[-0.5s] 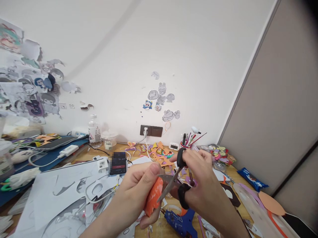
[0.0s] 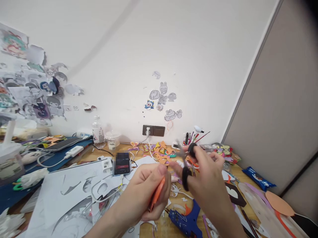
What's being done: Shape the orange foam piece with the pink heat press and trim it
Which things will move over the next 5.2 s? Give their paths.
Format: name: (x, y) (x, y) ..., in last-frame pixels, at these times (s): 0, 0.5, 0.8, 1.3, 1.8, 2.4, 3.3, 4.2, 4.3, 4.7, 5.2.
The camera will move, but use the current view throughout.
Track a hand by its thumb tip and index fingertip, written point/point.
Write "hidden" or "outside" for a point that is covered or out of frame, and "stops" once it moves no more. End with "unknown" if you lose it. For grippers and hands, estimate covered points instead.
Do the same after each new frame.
orange foam piece: (158, 192) (158, 184) (155, 162) (170, 162) (167, 162) (177, 173) (183, 189) (184, 190) (184, 189) (186, 191) (182, 185)
black-handled scissors: (184, 157) (186, 154) (207, 158) (217, 150) (215, 154) (209, 162) (207, 158) (200, 155) (199, 155) (203, 155) (204, 155)
left hand: (163, 161)/(156, 197) (159, 154)/(159, 188) (168, 164)/(162, 162) (168, 160)/(170, 167) (153, 150)/(156, 157) (170, 170)/(172, 167) (170, 181)/(170, 182) (168, 182)/(181, 185) (169, 181)/(180, 185) (173, 181)/(176, 180) (169, 176)/(171, 182)
right hand: (179, 163)/(185, 159) (179, 158)/(186, 156) (177, 166)/(178, 157) (186, 156)/(192, 151) (183, 157)/(190, 151) (175, 167)/(180, 163) (182, 172)/(186, 171) (178, 172)/(182, 174) (178, 172)/(182, 174) (182, 173)/(183, 174) (179, 169)/(181, 169)

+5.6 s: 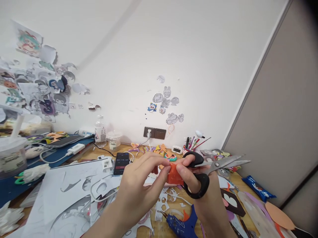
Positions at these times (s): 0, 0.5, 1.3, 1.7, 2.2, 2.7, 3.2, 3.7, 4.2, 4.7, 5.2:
orange foam piece: (174, 175) (170, 180) (172, 184) (175, 176) (177, 168) (172, 174) (168, 180) (159, 178) stops
black-handled scissors: (213, 167) (191, 178) (210, 178) (214, 170) (208, 164) (209, 170) (216, 185) (184, 182) (184, 177) (186, 176) (187, 176)
left hand: (165, 168)/(170, 168) (161, 172)/(162, 179) (157, 178)/(158, 188) (157, 161)/(152, 174) (170, 165)/(171, 162) (168, 169)/(175, 173) (175, 179)/(173, 187) (166, 177)/(165, 184) (165, 174)/(163, 180) (165, 173)/(164, 181) (168, 172)/(163, 183)
right hand: (177, 165)/(183, 165) (167, 180)/(173, 176) (174, 177)/(184, 178) (179, 170)/(188, 169) (179, 170)/(191, 163) (179, 171)/(190, 166) (180, 179)/(192, 177) (190, 172)/(185, 168) (200, 177)/(194, 174) (194, 169)/(189, 162) (195, 167)/(189, 159)

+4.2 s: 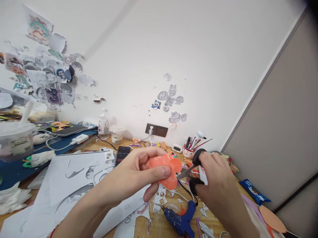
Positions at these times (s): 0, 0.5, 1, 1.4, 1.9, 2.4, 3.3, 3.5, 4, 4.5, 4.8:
orange foam piece: (165, 169) (165, 169) (166, 170) (164, 177) (165, 175) (164, 170) (165, 161) (161, 156) (158, 157) (156, 154) (155, 153)
black-handled scissors: (187, 173) (190, 172) (190, 172) (185, 181) (202, 206) (192, 186) (185, 173) (182, 170) (191, 177) (191, 175) (189, 182)
left hand: (173, 167)/(169, 173) (173, 165)/(171, 174) (177, 165)/(170, 175) (176, 173)/(169, 178) (176, 175)/(172, 176) (176, 170)/(173, 173) (172, 163)/(172, 163) (169, 155)/(166, 157) (167, 159)/(162, 156) (161, 155)/(158, 161) (157, 153)/(156, 159)
right hand: (202, 175)/(197, 171) (198, 166)/(194, 159) (199, 165)/(194, 156) (194, 175)/(188, 170) (201, 198)/(200, 197) (191, 198)/(207, 198) (205, 178)/(209, 183) (198, 176)/(198, 176) (191, 169)/(192, 167) (192, 171)/(195, 173) (192, 172)/(195, 177)

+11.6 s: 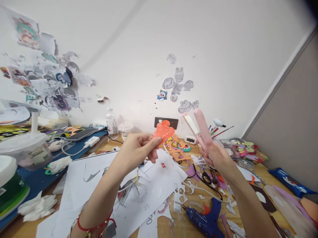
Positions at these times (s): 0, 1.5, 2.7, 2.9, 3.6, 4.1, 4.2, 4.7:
orange foam piece: (163, 132) hidden hidden hidden (192, 164) (191, 154) (191, 152) (194, 156)
pink heat press: (202, 134) (196, 166) (203, 183) (202, 182) (207, 156) (216, 151) (218, 149) (208, 155)
left hand: (162, 138)/(157, 151) (168, 167)/(179, 152) (187, 195)/(174, 197) (186, 193)/(175, 192) (193, 174)/(187, 182) (188, 162)/(184, 176) (187, 159)/(186, 171) (189, 162)/(190, 169)
right hand: (205, 142)/(197, 146) (209, 174)/(214, 159) (230, 166)/(216, 173) (230, 166)/(215, 172) (235, 150)/(213, 151) (248, 147)/(219, 145) (249, 148)/(221, 144) (241, 148)/(214, 150)

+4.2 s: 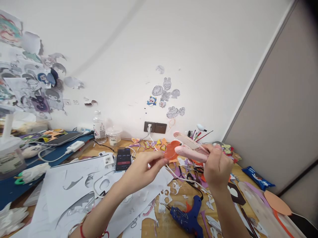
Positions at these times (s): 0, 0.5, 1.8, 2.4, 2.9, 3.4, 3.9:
orange foam piece: (172, 152) (175, 156) (175, 166) (178, 165) (181, 167) (193, 163) (181, 159)
pink heat press: (195, 149) (187, 154) (179, 168) (181, 168) (183, 172) (194, 166) (182, 159)
left hand: (168, 159)/(167, 170) (170, 162)/(172, 168) (169, 177)/(163, 175) (174, 175)/(165, 180) (177, 180)/(166, 178) (178, 173)/(181, 153) (164, 160)/(168, 147)
right hand: (216, 147)/(198, 145) (210, 147)/(193, 151) (202, 156)/(192, 162) (201, 150)/(188, 161) (208, 153)/(191, 161) (226, 157)/(200, 156) (205, 163)/(193, 154)

